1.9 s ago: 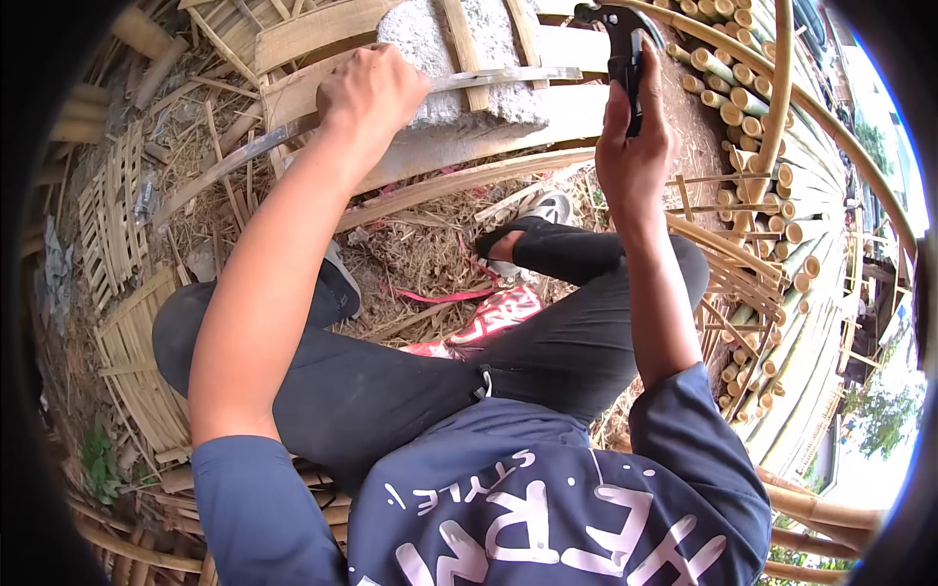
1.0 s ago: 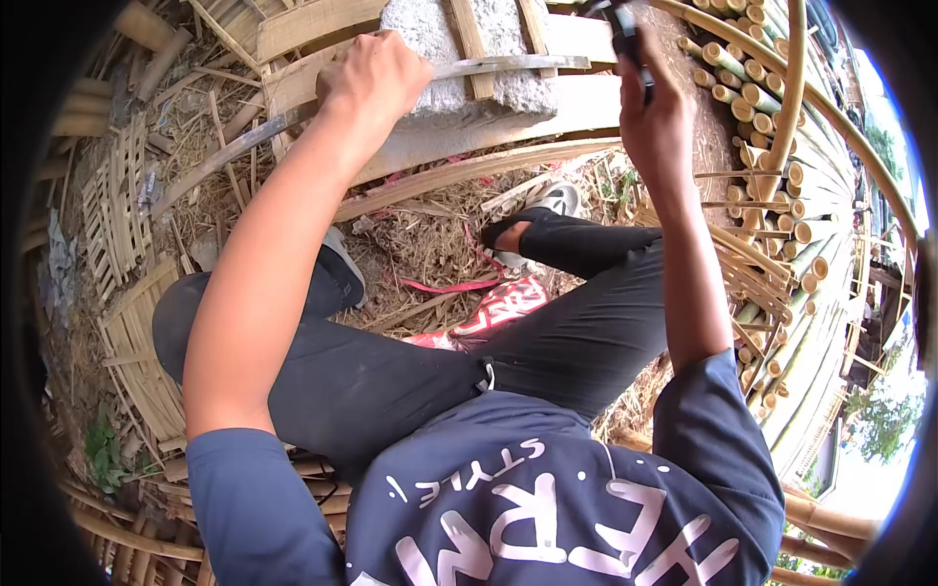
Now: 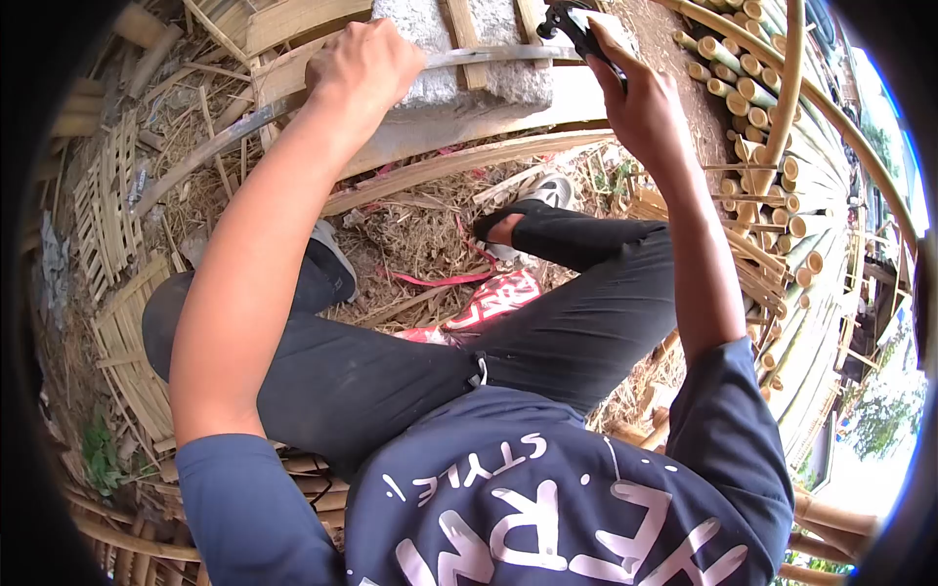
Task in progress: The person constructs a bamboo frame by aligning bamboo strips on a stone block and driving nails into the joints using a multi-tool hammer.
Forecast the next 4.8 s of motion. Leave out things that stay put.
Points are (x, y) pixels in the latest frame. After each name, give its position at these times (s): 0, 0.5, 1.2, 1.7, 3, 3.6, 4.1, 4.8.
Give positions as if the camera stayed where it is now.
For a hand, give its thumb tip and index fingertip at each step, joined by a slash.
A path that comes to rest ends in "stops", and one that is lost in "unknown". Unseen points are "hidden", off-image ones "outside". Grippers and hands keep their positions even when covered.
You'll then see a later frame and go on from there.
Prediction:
black multi-tool hammer: (583, 40) (627, 26) (607, 28) (595, 29) (646, 19) (604, 34) (586, 14) outside
left hand: (388, 42)/(380, 68) (379, 44)/(376, 66) (383, 47)/(376, 73) (384, 41)/(379, 67) (384, 51)/(377, 73) (393, 32)/(379, 60) (393, 30)/(381, 66) (415, 21)/(403, 7)
right hand: (593, 59)/(594, 24) (621, 45)/(627, 6) (610, 52)/(610, 15) (604, 64)/(607, 23) (643, 52)/(652, 12) (600, 60)/(616, 37) (572, 43)/(601, 16) (494, 0)/outside

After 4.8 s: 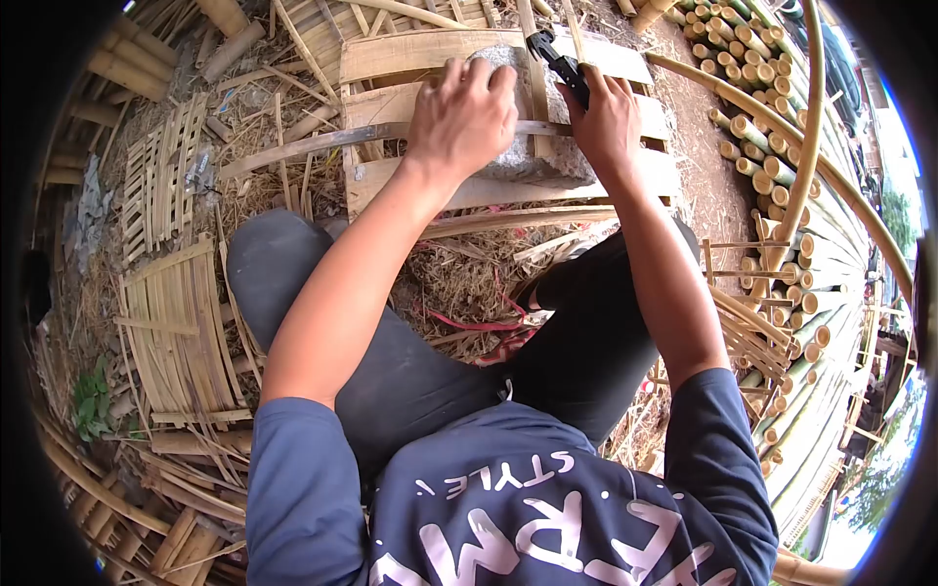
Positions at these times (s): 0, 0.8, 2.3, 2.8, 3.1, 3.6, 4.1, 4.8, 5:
bamboo strip frame: (519, 127) (452, 126) (456, 125) (450, 126) (456, 125) (454, 125) (507, 126) (493, 126) (491, 127)
left hand: (503, 96)/(495, 81) (341, 111)/(343, 108) (399, 137)/(397, 134) (315, 149)/(307, 144) (294, 134)/(274, 116) (429, 140)/(417, 100) (494, 81)/(470, 48) (479, 77)/(436, 79) (475, 84)/(439, 103)

